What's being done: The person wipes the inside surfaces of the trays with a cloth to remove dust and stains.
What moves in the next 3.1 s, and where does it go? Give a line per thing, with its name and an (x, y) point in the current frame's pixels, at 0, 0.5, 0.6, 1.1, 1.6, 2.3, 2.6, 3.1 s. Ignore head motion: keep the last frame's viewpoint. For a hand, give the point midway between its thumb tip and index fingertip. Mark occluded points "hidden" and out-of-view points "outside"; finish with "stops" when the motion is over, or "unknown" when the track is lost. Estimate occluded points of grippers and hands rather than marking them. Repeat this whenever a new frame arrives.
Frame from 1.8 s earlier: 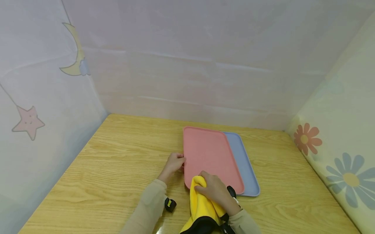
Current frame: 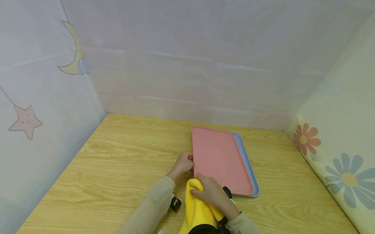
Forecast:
pink tray: (219, 159) (221, 159) (221, 159) (224, 158) (227, 159) stops
yellow and black cloth: (199, 212) (200, 211) (200, 211) (200, 211) (200, 211) (199, 213) (196, 213) (178, 200)
left hand: (198, 163) (199, 163) (199, 162) (203, 162) (207, 165) (208, 172) (201, 171) (165, 157)
right hand: (198, 189) (198, 189) (197, 189) (197, 189) (196, 189) (196, 191) (191, 189) (181, 173)

